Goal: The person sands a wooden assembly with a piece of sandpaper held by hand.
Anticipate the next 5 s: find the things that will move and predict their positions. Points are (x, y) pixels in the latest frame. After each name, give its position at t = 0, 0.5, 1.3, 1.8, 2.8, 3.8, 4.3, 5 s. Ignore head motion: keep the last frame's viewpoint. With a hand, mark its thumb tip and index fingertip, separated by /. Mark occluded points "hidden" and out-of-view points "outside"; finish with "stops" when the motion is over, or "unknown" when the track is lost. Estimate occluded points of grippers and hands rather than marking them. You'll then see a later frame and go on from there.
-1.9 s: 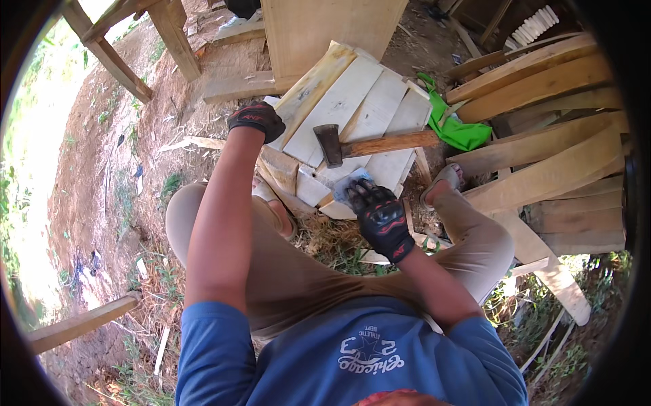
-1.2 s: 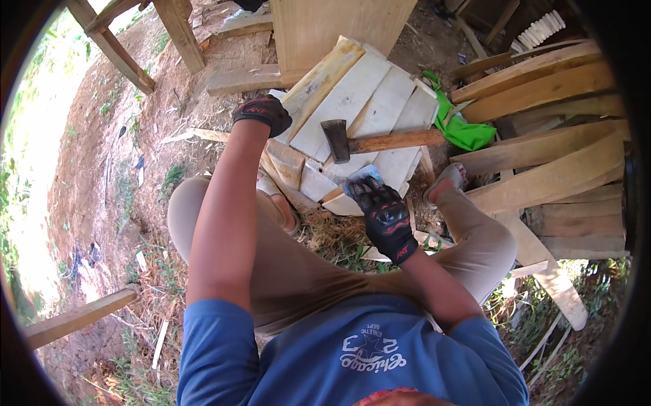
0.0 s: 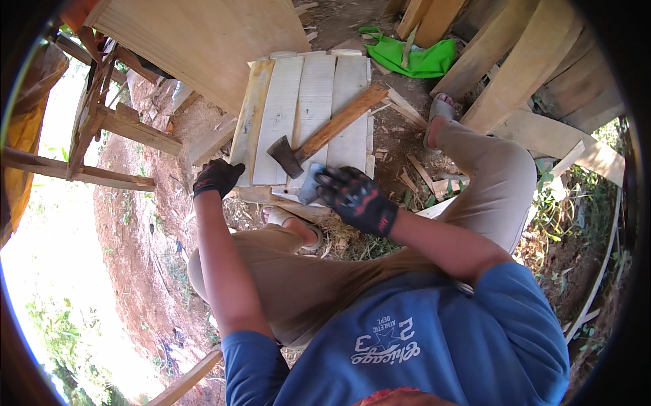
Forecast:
blue-grey sandpaper piece: (312, 183) (329, 177) (324, 182) (306, 181) (342, 180) (330, 177) (312, 178) (307, 177)
left hand: (242, 165)/(227, 171) (245, 168)/(230, 172) (240, 167)/(228, 175) (241, 165)/(231, 173) (244, 167)/(229, 172) (240, 160)/(235, 162) (237, 163)/(236, 161) (233, 162)/(230, 162)
right hand: (328, 197)/(319, 186) (344, 199)/(334, 187) (340, 199)/(323, 189) (326, 195)/(311, 185) (358, 198)/(346, 188) (347, 191)/(328, 183) (327, 189)/(310, 179) (325, 188)/(311, 179)

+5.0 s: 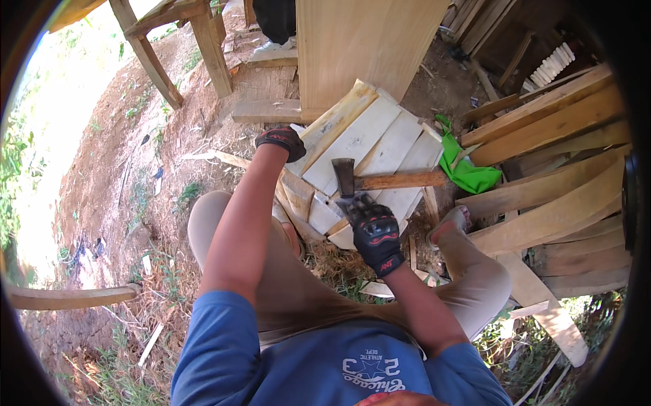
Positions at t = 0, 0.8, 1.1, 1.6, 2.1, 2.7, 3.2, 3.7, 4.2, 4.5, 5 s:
blue-grey sandpaper piece: (352, 204) (334, 192) (328, 179) (309, 177) (313, 205) (307, 179) (295, 167) (314, 150) (307, 193) (350, 193) (387, 224)
left hand: (298, 146)/(291, 143) (307, 150)/(294, 148) (306, 147)/(293, 149) (290, 121)/(275, 117) (287, 126)/(273, 128) (280, 131)/(270, 134) (289, 140)/(273, 143) (288, 136)/(272, 141) (276, 142)/(256, 148) (280, 137)/(260, 144) (283, 148)/(264, 151)
right hand: (359, 222)/(353, 207) (334, 207)/(334, 189) (323, 189)/(325, 176) (309, 192)/(307, 176) (319, 225)/(313, 209) (309, 203)/(304, 185) (292, 182)/(292, 167) (312, 166)/(312, 158) (308, 218)/(307, 202) (346, 203)/(348, 197) (393, 247)/(387, 233)

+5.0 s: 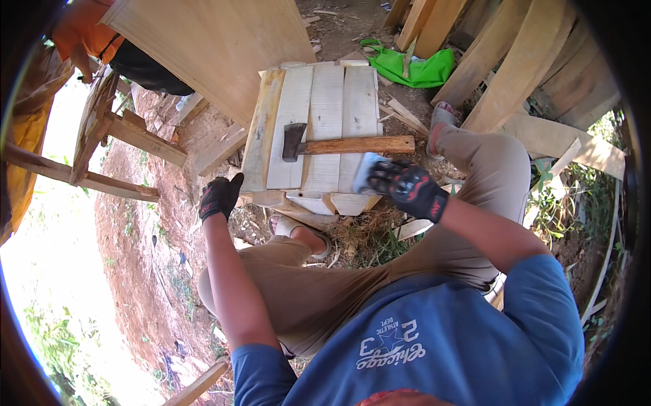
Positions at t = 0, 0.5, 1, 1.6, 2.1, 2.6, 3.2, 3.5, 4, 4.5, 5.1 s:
blue-grey sandpaper piece: (367, 173) (325, 181) (338, 182) (327, 178) (340, 178) (345, 182) (348, 181) (321, 178) (318, 180) (352, 180) (352, 179)
left hand: (239, 175)/(229, 188) (261, 173)/(241, 178) (265, 168)/(246, 174) (266, 168)/(251, 174) (265, 170)/(248, 175) (265, 171)/(248, 177) stops
right hand: (387, 190)/(373, 181) (331, 201)/(328, 186) (345, 193)/(346, 189) (334, 189)/(334, 186) (338, 191)/(342, 185) (358, 196)/(350, 187) (354, 187)/(338, 181) (333, 190)/(316, 186) (326, 194)/(319, 188) (362, 195)/(353, 190) (358, 196)/(349, 188)

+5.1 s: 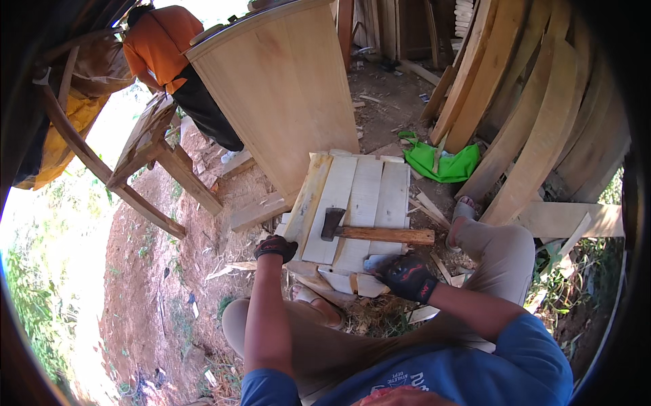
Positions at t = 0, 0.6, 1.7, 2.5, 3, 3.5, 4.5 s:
blue-grey sandpaper piece: (377, 263) (384, 265) (348, 260) (373, 264) (354, 261) (380, 269) (365, 263)
right hand: (381, 278)/(374, 270) (388, 278)/(382, 273) (359, 273)/(344, 269) (379, 277)/(368, 272) (362, 275)/(359, 269) (390, 286)/(380, 276) (363, 280)/(366, 271)

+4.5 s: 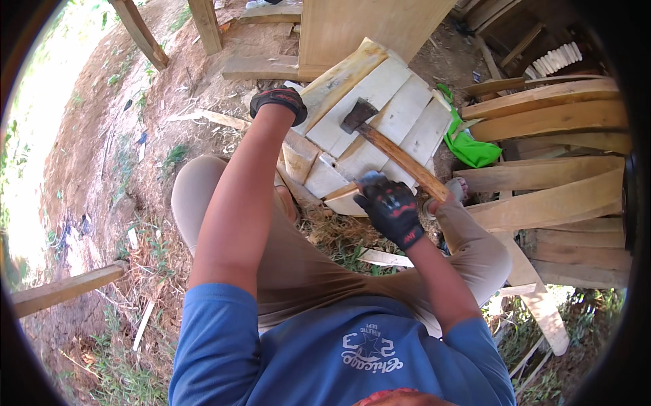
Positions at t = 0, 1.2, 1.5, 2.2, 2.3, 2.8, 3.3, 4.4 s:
blue-grey sandpaper piece: (370, 181) (328, 144) (345, 159) (287, 119) (285, 118) (351, 210) (435, 202) (405, 178)
hatchet with wooden handle: (392, 151) (392, 151) (392, 151) (392, 151) (392, 151) (392, 151) (392, 151) (326, 23)
left hand: (293, 109)/(289, 107) (292, 109)/(289, 105) (300, 108)/(288, 107) (301, 96)/(286, 102) (294, 86)/(273, 94) (275, 81)/(253, 86) (318, 98)/(301, 75) (334, 34)/(311, 29)
right hand: (359, 197)/(365, 189) (316, 158)/(323, 157) (342, 180)/(338, 166) (273, 138)/(280, 133) (273, 133)/(277, 130) (346, 224)/(336, 208) (425, 206)/(431, 190) (390, 192)/(395, 187)

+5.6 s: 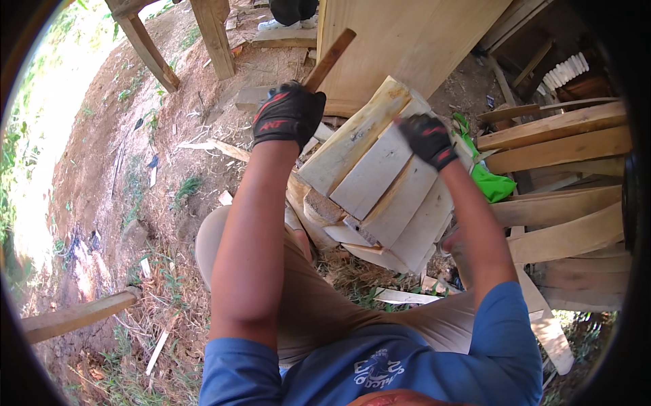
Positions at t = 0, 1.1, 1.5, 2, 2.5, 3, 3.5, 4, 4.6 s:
blue-grey sandpaper piece: (404, 122) (392, 117) (367, 134) (376, 143) (424, 89) (414, 98) (387, 128) (334, 169) (363, 135)
hatchet with wooden handle: (308, 86) (320, 128) (319, 130) (319, 128) (324, 127) (321, 129) stops
left hand: (319, 97)/(301, 101) (339, 125)/(317, 129) (339, 126)/(318, 128) (337, 126)/(317, 129) (343, 124)/(322, 126) (339, 126)/(319, 128) stops
right hand: (404, 129)/(407, 124) (389, 118)/(393, 129) (368, 136)/(371, 142) (369, 162)/(367, 145) (429, 100)/(424, 95) (408, 106)/(406, 104) (379, 146)/(378, 132) (339, 190)/(340, 166) (364, 146)/(363, 139)

